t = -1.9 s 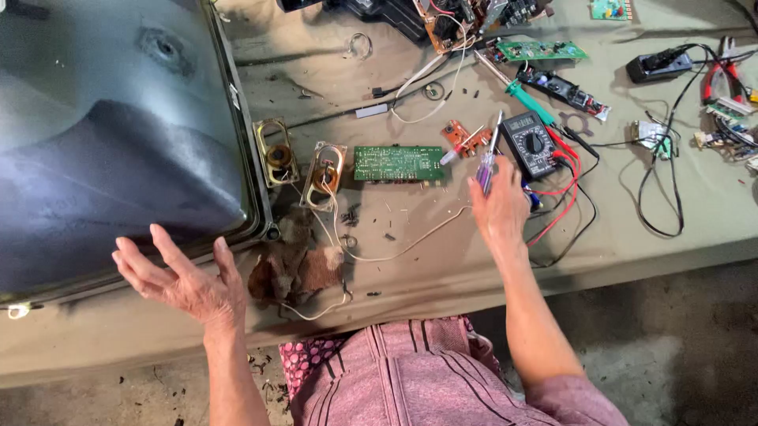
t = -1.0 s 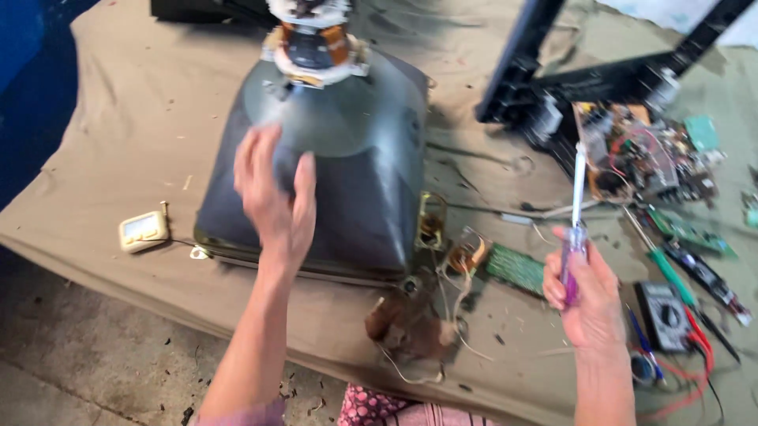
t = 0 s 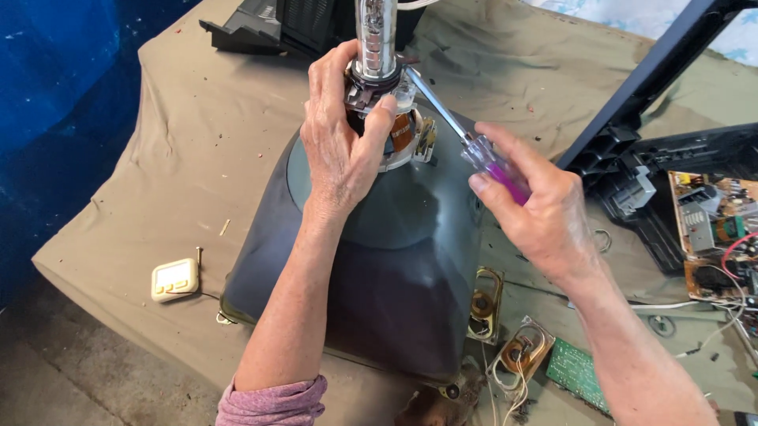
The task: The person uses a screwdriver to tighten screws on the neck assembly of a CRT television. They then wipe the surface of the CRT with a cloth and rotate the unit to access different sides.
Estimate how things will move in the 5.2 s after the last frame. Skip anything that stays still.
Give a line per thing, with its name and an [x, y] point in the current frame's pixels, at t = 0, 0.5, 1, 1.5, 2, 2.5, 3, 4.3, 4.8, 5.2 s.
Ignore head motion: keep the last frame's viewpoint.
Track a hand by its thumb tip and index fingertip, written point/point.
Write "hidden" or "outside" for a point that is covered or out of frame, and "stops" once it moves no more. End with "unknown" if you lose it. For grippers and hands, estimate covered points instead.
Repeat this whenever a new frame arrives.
purple-handled screwdriver: [470, 142] [495, 153] [480, 159] [476, 162] [447, 162] [449, 156] [454, 155] [499, 158] [477, 154] [469, 149]
left hand: [384, 107]/[366, 52] [332, 94]/[347, 59] [342, 100]/[354, 64] [342, 93]/[365, 61] [360, 95]/[370, 59] [369, 92]/[374, 64] [370, 84]/[373, 60] [361, 78]/[348, 82] [370, 84]/[362, 61] [376, 82]/[377, 56]
right hand: [477, 181]/[479, 129] [512, 191]/[508, 135] [495, 198]/[494, 149] [489, 199]/[488, 148] [453, 193]/[450, 162] [461, 185]/[450, 158] [471, 182]/[454, 165] [512, 188]/[509, 155] [485, 181]/[485, 141] [477, 176]/[470, 147]

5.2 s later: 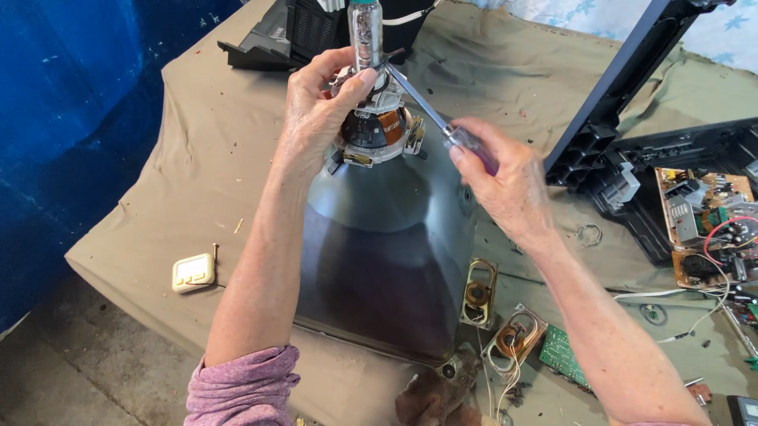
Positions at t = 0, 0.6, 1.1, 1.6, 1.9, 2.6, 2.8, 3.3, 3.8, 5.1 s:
purple-handled screwdriver: [449, 131] [451, 145] [447, 146] [440, 149] [447, 144] [454, 141] [446, 137] [439, 120] [416, 157] [400, 153]
dark tabbed magnet ring: [370, 65] [372, 66] [369, 73] [364, 73] [365, 69] [361, 67] [361, 69] [366, 50] [369, 64] [367, 53]
left hand: [370, 76]/[370, 56] [369, 72]/[381, 63] [367, 77]/[375, 45] [368, 82]/[370, 38] [364, 86]/[371, 41] [355, 71]/[368, 36] [361, 73]/[375, 41] [358, 56]/[375, 45] [364, 76]/[383, 57] [361, 61]/[377, 61]
right hand: [456, 153]/[450, 130] [460, 165]/[453, 147] [455, 168]/[447, 146] [447, 168]/[442, 143] [456, 164]/[451, 142] [463, 164]/[458, 140] [455, 159]/[452, 134] [454, 131]/[421, 148] [424, 176]/[406, 181] [407, 178]/[384, 181]

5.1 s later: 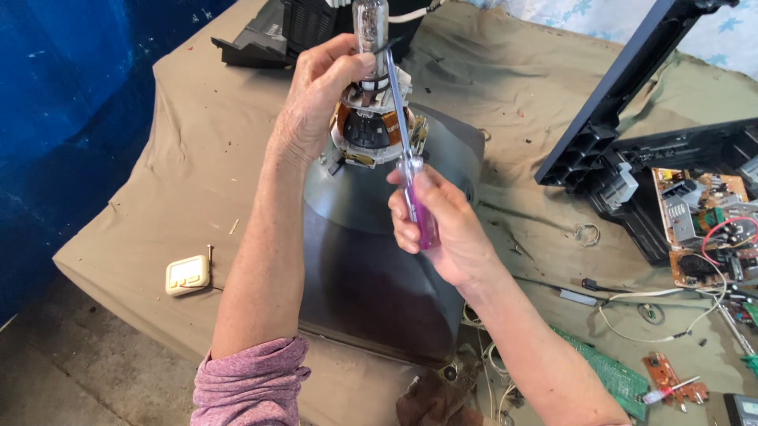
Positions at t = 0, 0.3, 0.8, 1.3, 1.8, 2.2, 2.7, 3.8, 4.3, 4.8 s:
purple-handled screwdriver: [407, 154] [417, 137] [401, 129] [380, 131] [392, 154] [469, 161] [462, 159] [462, 160] [504, 255] [560, 286]
dark tabbed magnet ring: [374, 51] [374, 47] [369, 35] [371, 35] [366, 58] [361, 79] [362, 71] [357, 74] hidden hidden
left hand: [369, 59]/[384, 59] [365, 59]/[385, 58] [353, 44]/[364, 73] [357, 43]/[364, 11] [330, 63]/[337, 35] [344, 97]/[348, 67] [346, 82]/[339, 83] [346, 112]/[331, 74] [255, 133]/[260, 119] [274, 223]/[264, 204]
right hand: [415, 180]/[391, 182] [438, 154]/[400, 164] [409, 151]/[384, 155] [387, 128]/[359, 151] [403, 155]/[378, 176] [465, 177]/[449, 187] [451, 185]/[447, 182] [459, 191]/[465, 164] [472, 276]/[481, 276] [536, 302]/[543, 310]

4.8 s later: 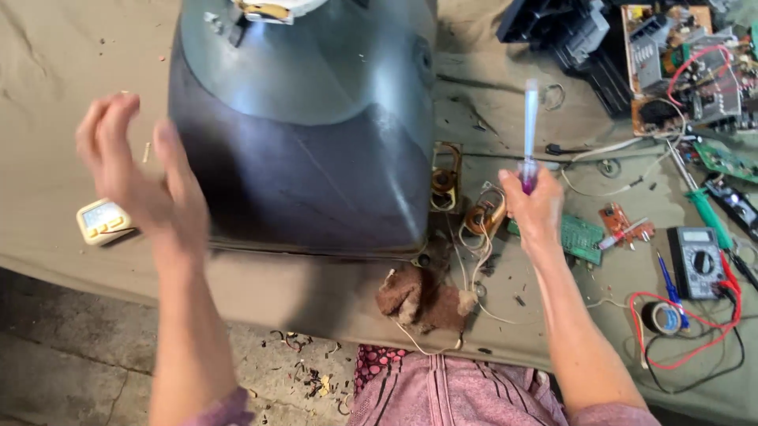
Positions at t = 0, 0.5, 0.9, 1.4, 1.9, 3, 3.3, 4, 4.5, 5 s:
purple-handled screwdriver: [529, 154] [459, 142] [548, 125] [609, 108] [637, 103] [518, 212] [494, 233] [495, 195] [451, 185] [451, 175]
brown cloth: [424, 302] [424, 302] [424, 302] [424, 302] hidden [390, 339] [186, 304] [141, 147] stops
small oval speaker: [444, 176] [446, 179] [525, 169] [581, 143] [608, 138] [606, 131] stops
small oval speaker: [484, 214] [484, 214] [498, 222] [507, 206] [563, 116] [545, 138] stops
left hand: [161, 124]/[136, 97] [482, 323]/[473, 299] [504, 260]/[487, 226] [501, 230]/[495, 196] [585, 147]/[554, 134] [385, 352]/[382, 341] [172, 335]/[158, 347] [135, 109]/[161, 117] [177, 131]/[180, 170] [175, 140]/[196, 172]
right hand: [504, 175]/[512, 183] [459, 167]/[470, 162] [534, 160]/[537, 159] [606, 131]/[609, 133] [633, 126]/[638, 126] [507, 233]/[512, 235] [483, 243]/[483, 247] [467, 208]/[474, 205] [433, 196]/[430, 196] [435, 189]/[428, 194]

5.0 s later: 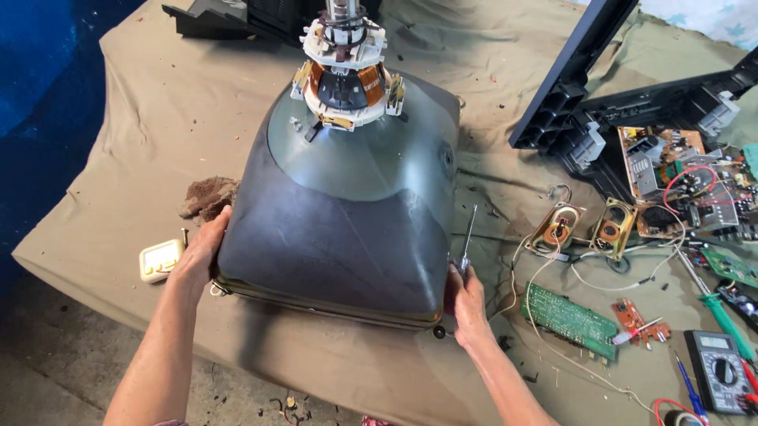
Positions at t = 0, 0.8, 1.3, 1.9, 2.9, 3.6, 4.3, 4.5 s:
purple-handled screwdriver: [465, 253] [498, 233] [518, 253] [485, 254] [485, 267] [498, 257] [533, 230] [545, 219]
CRT picture tube: [343, 193] [375, 203] [367, 203] [357, 202] [361, 195] [372, 203] [383, 201] [389, 199]
left hand: [244, 202]/[250, 228] [263, 240]/[279, 258] [249, 85]/[288, 93] [309, 77]/[332, 74] [272, 49]/[308, 73] [294, 64]/[314, 84] [285, 69]/[307, 83] [289, 74]/[301, 97]
right hand: [451, 264]/[444, 268] [477, 249]/[470, 256] [495, 273]/[498, 261] [459, 260]/[482, 240] [468, 275]/[492, 262] [476, 266]/[499, 262] [512, 244]/[521, 237] [525, 235]/[533, 229]

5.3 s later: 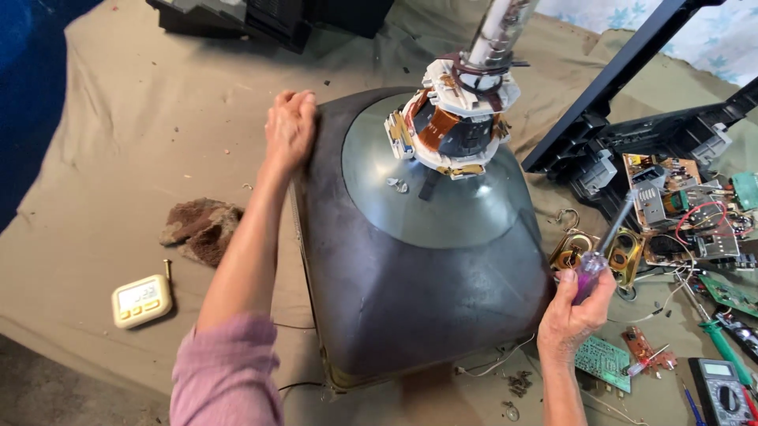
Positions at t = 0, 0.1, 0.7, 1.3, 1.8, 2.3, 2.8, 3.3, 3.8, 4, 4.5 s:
purple-handled screwdriver: [599, 251] [616, 262] [421, 273] [346, 204] [399, 141] [400, 162] [388, 134] [385, 211] [402, 215] [426, 217] [425, 215]
left hand: [307, 98]/[315, 95] [324, 121]/[329, 113] [442, 294]/[447, 266] [364, 207]/[363, 173] [378, 180]/[378, 151] [388, 191]/[402, 155] [374, 172]/[386, 130] [378, 241]/[382, 203] [404, 231]/[407, 197] [426, 232]/[435, 202] [428, 232]/[430, 197]
right hand: [572, 272]/[591, 263] [575, 284]/[592, 269] [428, 333]/[449, 290] [562, 120]/[556, 72] [559, 92]/[541, 45] [536, 105]/[535, 51] [538, 108]/[537, 52] [526, 110]/[524, 61] [519, 111]/[512, 58] stops

